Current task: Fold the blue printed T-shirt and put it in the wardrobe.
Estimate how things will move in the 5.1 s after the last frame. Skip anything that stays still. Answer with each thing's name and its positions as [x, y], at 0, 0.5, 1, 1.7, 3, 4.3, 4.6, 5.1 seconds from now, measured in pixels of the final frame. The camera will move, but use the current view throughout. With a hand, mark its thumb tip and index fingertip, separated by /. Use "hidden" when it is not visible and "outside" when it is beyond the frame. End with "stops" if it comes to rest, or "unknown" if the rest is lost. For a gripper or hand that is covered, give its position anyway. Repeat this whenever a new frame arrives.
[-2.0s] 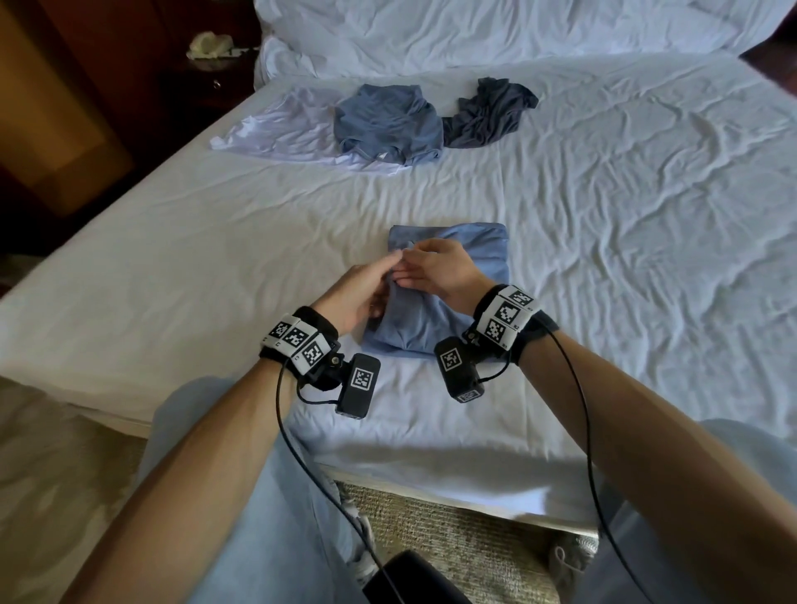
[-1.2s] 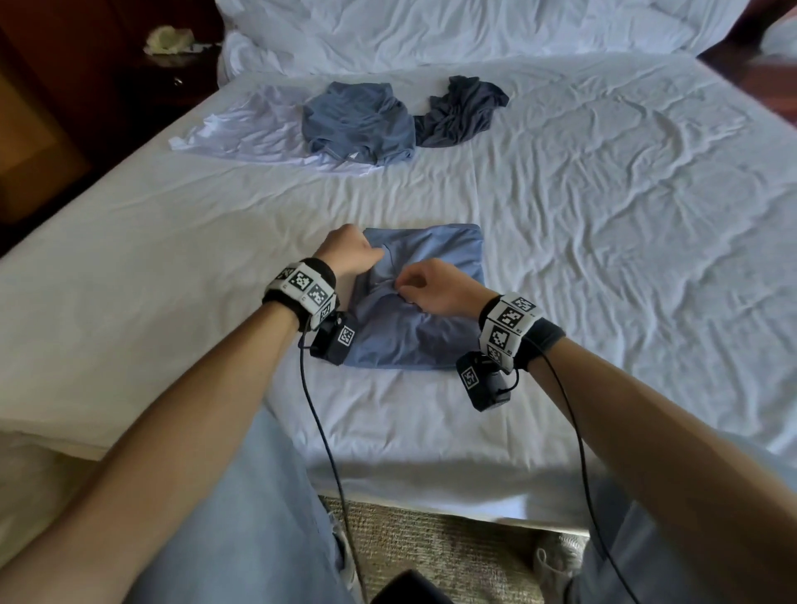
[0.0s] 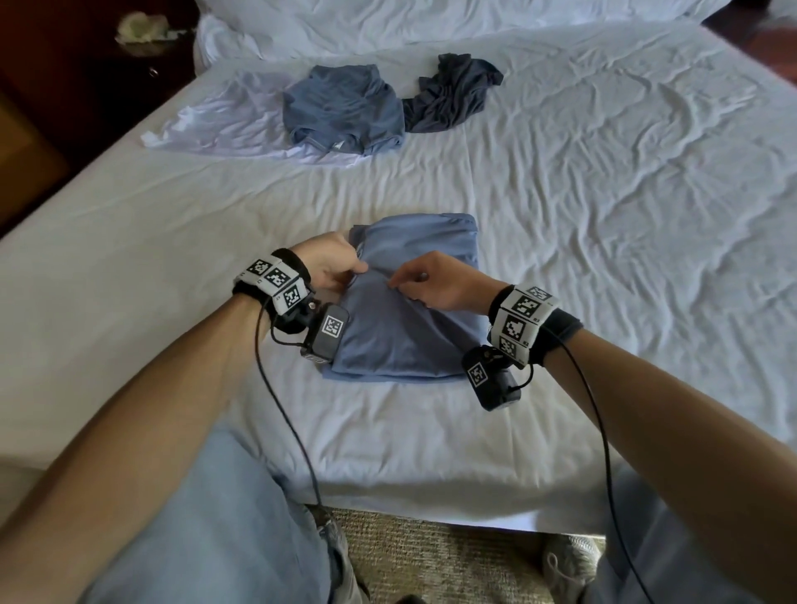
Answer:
folded blue T-shirt: [406, 301] [413, 295] [411, 302] [415, 298] [417, 307] [431, 295] [426, 225] outside
left hand: [365, 269]/[367, 269] [365, 294]/[361, 301] [356, 332]/[354, 302] [358, 357]/[383, 339] [352, 251]/[363, 252] [438, 273]/[444, 233] [424, 189]/[423, 154] outside
right hand: [405, 284]/[394, 288] [416, 353]/[402, 298] [438, 387]/[426, 327] [427, 389]/[438, 353] [481, 271]/[480, 268] [421, 215]/[453, 220] [458, 200]/[480, 176] outside

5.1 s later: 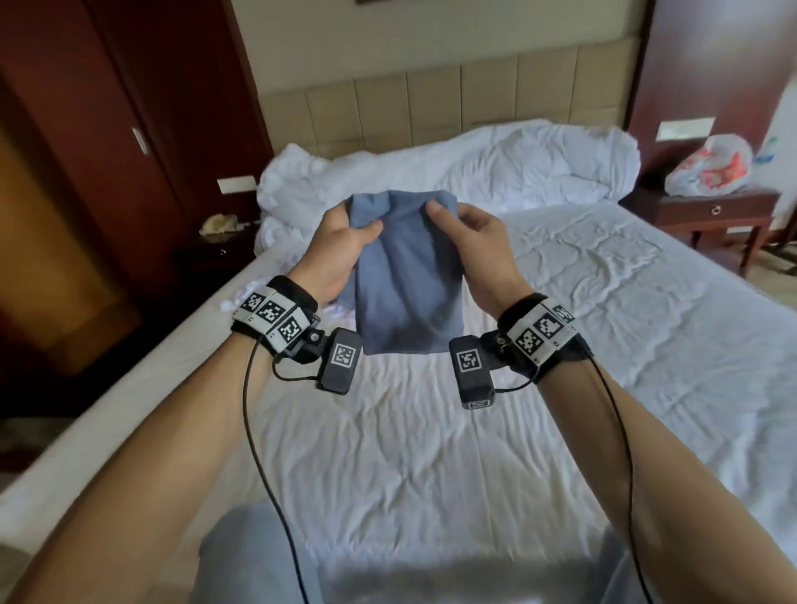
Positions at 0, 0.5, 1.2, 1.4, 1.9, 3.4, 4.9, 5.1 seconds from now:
folded blue T-shirt: [407, 274] [353, 153] outside outside hidden hidden hidden hidden
left hand: [381, 222]/[383, 203] [302, 75]/[313, 41] outside outside unknown
right hand: [428, 206]/[429, 216] [360, 22]/[371, 41] outside outside unknown

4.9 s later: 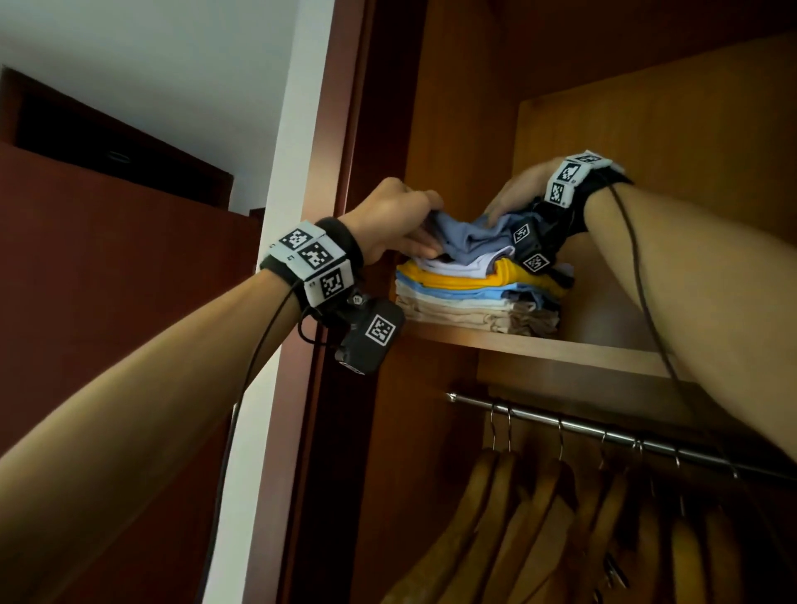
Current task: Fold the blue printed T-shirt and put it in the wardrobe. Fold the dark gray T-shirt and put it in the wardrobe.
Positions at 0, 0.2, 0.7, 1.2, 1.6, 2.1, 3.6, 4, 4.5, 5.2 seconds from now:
folded blue T-shirt: [479, 235] [489, 226] [500, 242] [504, 250] [575, 230] [575, 230] hidden hidden hidden hidden
left hand: [438, 200]/[434, 218] [441, 198]/[440, 210] [500, 180]/[476, 213] [519, 243]/[484, 272] [533, 208]/[509, 201] unknown
right hand: [480, 234]/[487, 231] [489, 224]/[500, 224] [495, 221]/[489, 222] [508, 253]/[507, 250] [543, 183]/[543, 175] unknown

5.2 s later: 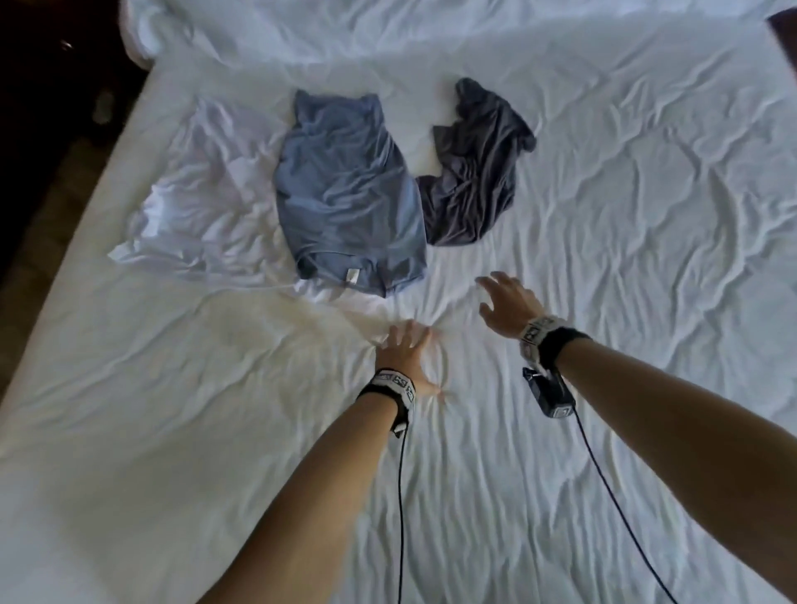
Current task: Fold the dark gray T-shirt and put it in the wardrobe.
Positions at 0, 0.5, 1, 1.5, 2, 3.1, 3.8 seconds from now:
dark gray T-shirt: [477, 166] [477, 166] [481, 205] [487, 289] [530, 489] [502, 500] [478, 512]
left hand: [439, 392]/[427, 327] [434, 386]/[432, 325] [433, 393]/[430, 328] [426, 411]/[418, 363] outside/[516, 571] outside outside/[459, 594]
right hand: [482, 302]/[479, 275] [463, 270]/[454, 245] [492, 301]/[491, 310] [495, 404]/[503, 422] outside outside outside

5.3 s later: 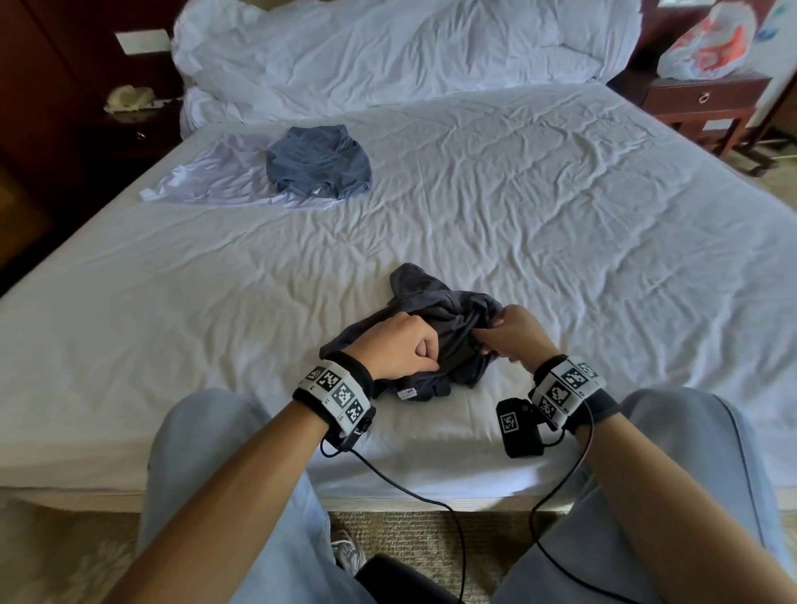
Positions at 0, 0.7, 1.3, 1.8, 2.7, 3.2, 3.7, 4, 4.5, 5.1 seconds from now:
dark gray T-shirt: [436, 326] [435, 319] [411, 322] [429, 334] [428, 341] [395, 327] [404, 361] [399, 365] [414, 335] [407, 324]
left hand: [436, 363]/[431, 364] [414, 264]/[425, 281] [392, 281]/[411, 244] [418, 294]/[425, 294] [418, 274]/[411, 273] [325, 232]/[321, 236] [322, 231]/[317, 235] [322, 232]/[317, 236] [322, 237]/[317, 242] [307, 238]/[304, 243]
right hand: [481, 336]/[487, 341] [459, 273]/[465, 278] [431, 310]/[419, 301] [464, 287]/[437, 289] [454, 284]/[443, 270] [410, 315]/[414, 306] [459, 286]/[464, 292] [417, 331]/[416, 328] [506, 286]/[495, 286] [485, 244]/[477, 272]

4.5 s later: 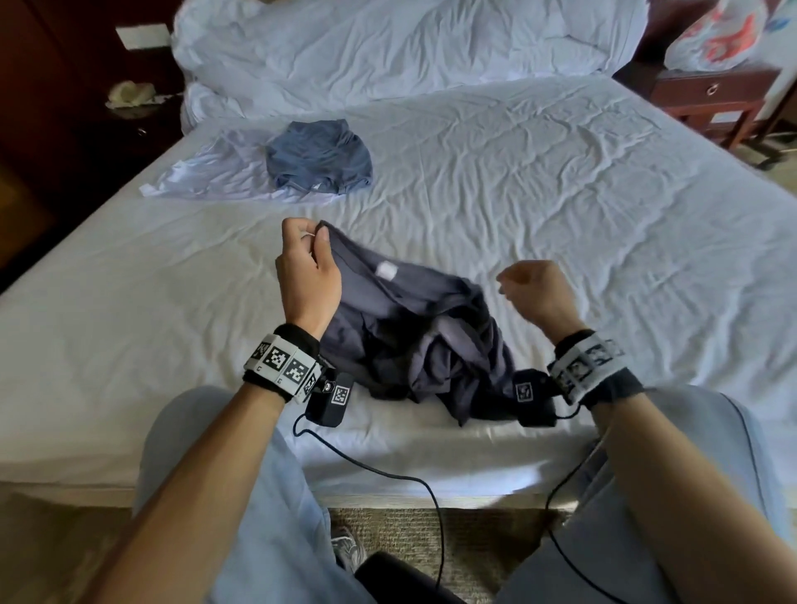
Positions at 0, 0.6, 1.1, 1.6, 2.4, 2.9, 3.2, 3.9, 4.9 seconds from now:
dark gray T-shirt: [413, 331] [406, 320] [409, 329] [407, 306] [411, 318] [407, 332] [406, 331] [408, 332] [419, 317]
left hand: [319, 232]/[315, 237] [304, 233]/[301, 238] [318, 234]/[315, 239] [288, 229]/[288, 234] [283, 235]/[284, 237] [300, 235]/[299, 238] [301, 232]/[300, 235] [312, 235]/[307, 236] [322, 233]/[321, 242]
right hand: [508, 282]/[496, 281] [485, 239]/[477, 267] [479, 266]/[477, 276] [513, 254]/[506, 249] [494, 264]/[508, 294] [464, 312]/[452, 294] [451, 303]/[447, 298] [449, 285]/[447, 287] [511, 230]/[506, 227]

